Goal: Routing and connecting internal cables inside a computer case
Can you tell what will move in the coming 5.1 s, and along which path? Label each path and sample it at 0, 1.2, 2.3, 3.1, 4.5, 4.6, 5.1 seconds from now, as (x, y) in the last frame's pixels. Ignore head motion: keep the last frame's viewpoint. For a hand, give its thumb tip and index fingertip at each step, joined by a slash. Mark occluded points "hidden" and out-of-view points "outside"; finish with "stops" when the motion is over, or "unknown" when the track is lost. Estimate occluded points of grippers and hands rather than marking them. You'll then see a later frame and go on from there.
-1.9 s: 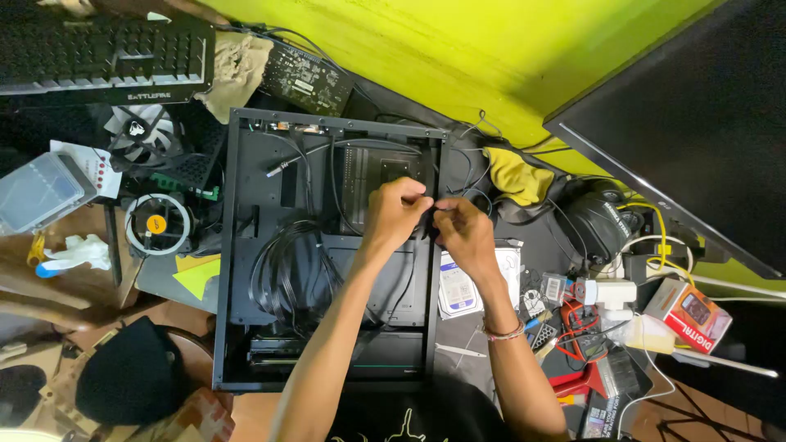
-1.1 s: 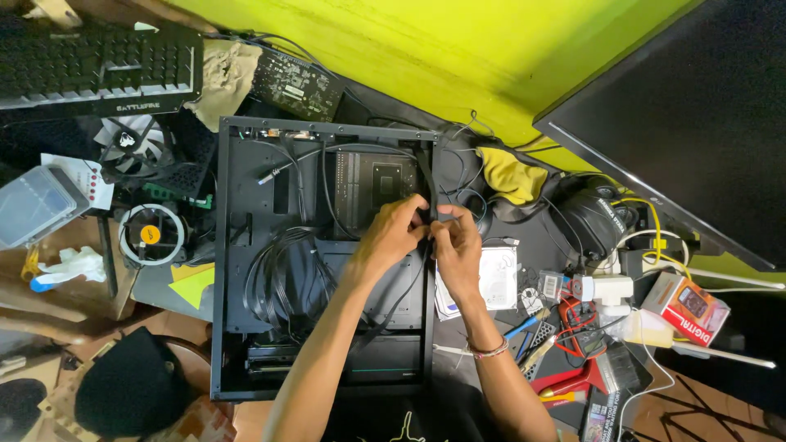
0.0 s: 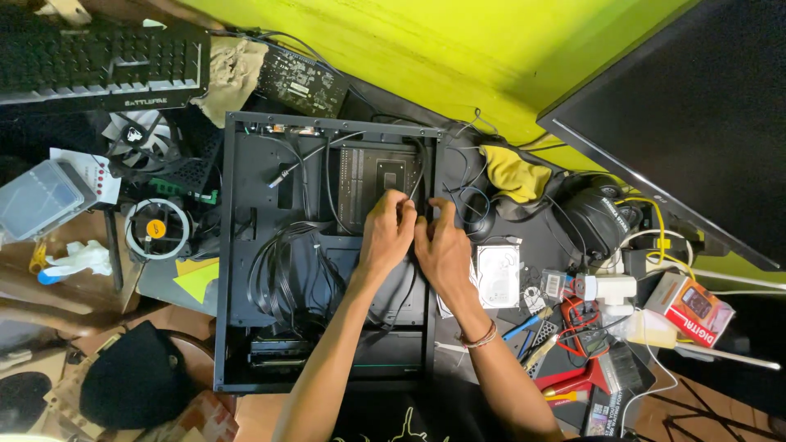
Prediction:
long black flat power cable: (414, 227) (418, 235) (419, 234) stops
left hand: (408, 202)/(406, 203) (428, 166)/(423, 160) (425, 202)/(424, 165) (421, 209)/(425, 162) (416, 211)/(419, 174) (415, 219)/(418, 177) (443, 189)/(425, 179)
right hand: (422, 223)/(430, 207) (424, 234)/(444, 227) (426, 236)/(442, 226) (422, 242)/(442, 230) (421, 259)/(444, 230) (421, 264)/(442, 234) (424, 272)/(428, 262)

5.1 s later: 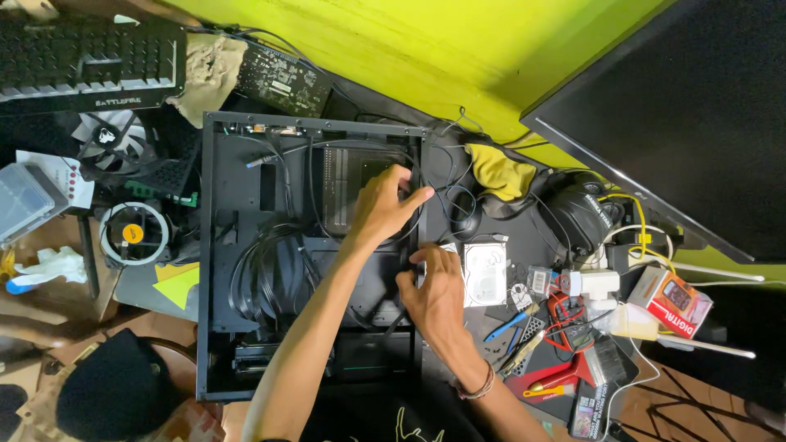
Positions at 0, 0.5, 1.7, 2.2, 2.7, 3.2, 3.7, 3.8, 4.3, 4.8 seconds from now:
black ribbon cable with connectors: hidden hidden (321, 391) (308, 416) (295, 436) outside outside outside outside outside
left hand: (428, 190)/(410, 180) (414, 193)/(407, 173) (318, 406)/(302, 394) (297, 437)/(285, 431) (296, 441)/(284, 438) outside outside outside outside (296, 393)/(263, 381)
right hand: (410, 274)/(414, 264) (414, 293)/(421, 281) (338, 408)/(340, 397) (334, 420)/(336, 407) outside outside outside outside outside (319, 440)/outside

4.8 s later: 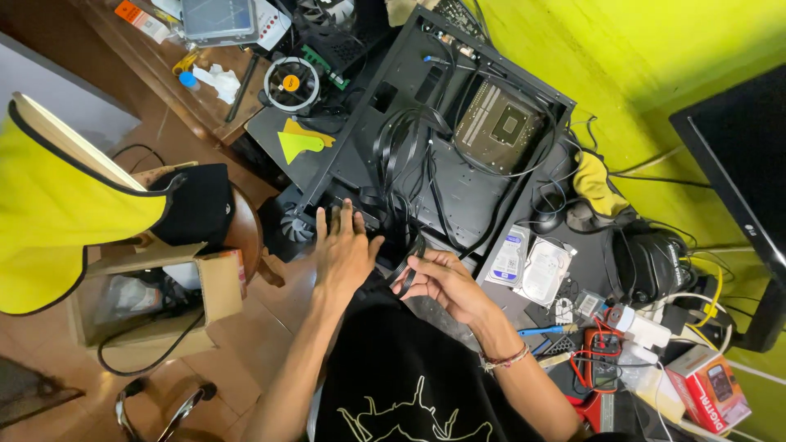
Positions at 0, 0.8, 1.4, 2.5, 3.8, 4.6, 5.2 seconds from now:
black ribbon cable with connectors: (404, 270) (394, 261) (385, 242) (415, 266) (478, 260) (452, 200) (428, 218)
left hand: (380, 239)/(356, 219) (377, 302)/(382, 293) (331, 272)/(337, 268) (447, 353)/(464, 351) (481, 244)/(498, 240) (405, 155)/(399, 146) (358, 152)/(362, 143)
right hand: (410, 259)/(400, 267) (424, 227)/(411, 237) (421, 268)/(410, 269) (421, 248)/(427, 272) (558, 190)/(545, 221) (476, 124)/(473, 146) (402, 152)/(402, 158)

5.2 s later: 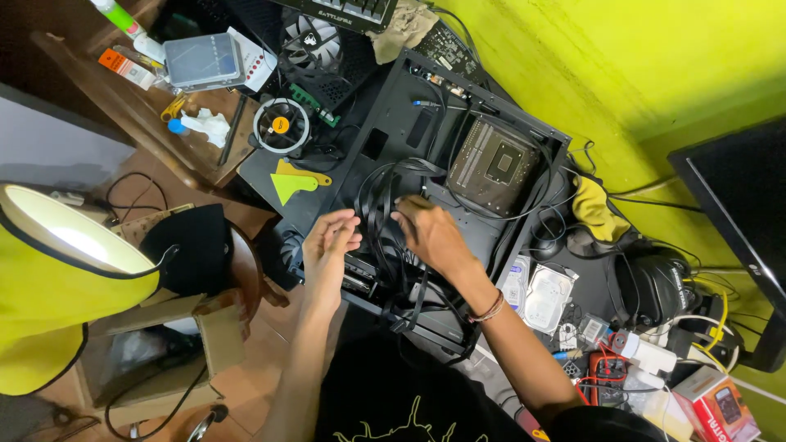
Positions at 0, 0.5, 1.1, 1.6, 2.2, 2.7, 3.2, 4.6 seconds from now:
black ribbon cable with connectors: (424, 282) (433, 274) (409, 279) (405, 274) (399, 272) (404, 260) (415, 249) (399, 246)
left hand: (349, 224)/(353, 213) (356, 215)/(361, 206) (374, 191)/(370, 200) (377, 224)/(355, 209) (393, 269)/(383, 263) (408, 219)/(398, 222) (419, 248)/(414, 224) (408, 262)/(417, 250)
right hand: (394, 217)/(395, 220) (423, 216)/(417, 204) (400, 233)/(394, 217) (400, 197)/(400, 194) (420, 232)/(406, 222) (420, 257)/(416, 209) (409, 212)/(397, 197) (407, 193)/(419, 194)

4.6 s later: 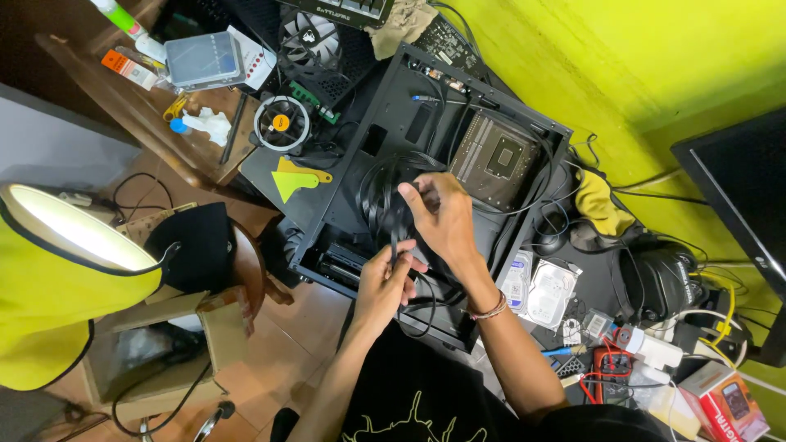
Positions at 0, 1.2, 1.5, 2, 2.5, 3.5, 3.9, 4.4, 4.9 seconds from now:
black ribbon cable with connectors: (397, 239) (396, 239) (399, 245) (405, 263) (400, 254) (402, 271) (408, 268) (402, 283) (390, 307)
left hand: (406, 256)/(416, 244) (404, 267)/(385, 233) (396, 247)/(390, 224) (396, 219)/(385, 200) (408, 263)/(392, 233) (378, 259)/(392, 249) (396, 238)/(396, 228) (386, 263)/(380, 256) (380, 289)/(386, 272)
right hand: (404, 187)/(416, 188) (394, 188)/(394, 185) (397, 208)/(391, 205) (410, 291)/(411, 291) (391, 211)/(393, 192) (429, 252)/(418, 240) (429, 259)/(417, 250) (420, 276)/(415, 273) (402, 328)/(387, 318)

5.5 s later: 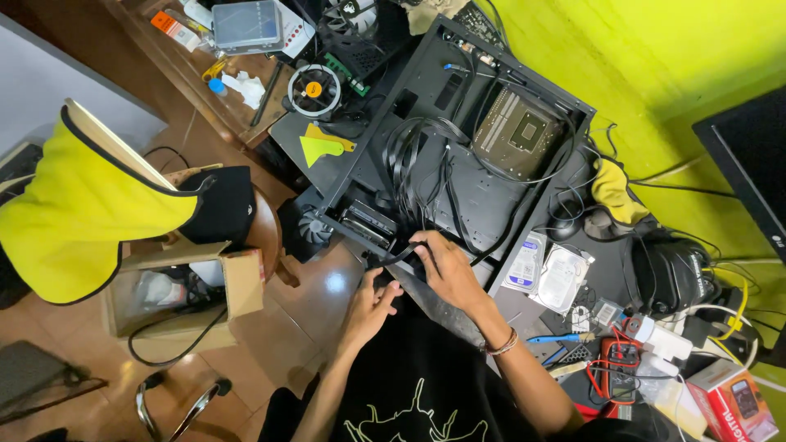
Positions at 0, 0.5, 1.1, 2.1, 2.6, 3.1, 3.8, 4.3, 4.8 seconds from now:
black ribbon cable with connectors: (399, 255) (400, 253) (428, 268) (424, 277) (435, 264) (442, 250) (437, 249) (439, 251) (441, 235)
left hand: (396, 283)/(382, 272) (382, 273)/(385, 267) (378, 286)/(376, 285) (428, 330)/(429, 334) (409, 277)/(402, 274) (395, 293)/(386, 267) (372, 241)/(384, 237) (364, 234)/(380, 233) (374, 239)/(376, 216)
right hand: (417, 249)/(412, 240) (418, 259)/(416, 238) (474, 240)/(469, 255) (416, 270)/(410, 274) (442, 254)/(431, 268) (463, 221)/(460, 244) (447, 231)/(448, 245) (458, 236)/(444, 237) (444, 238)/(443, 220)

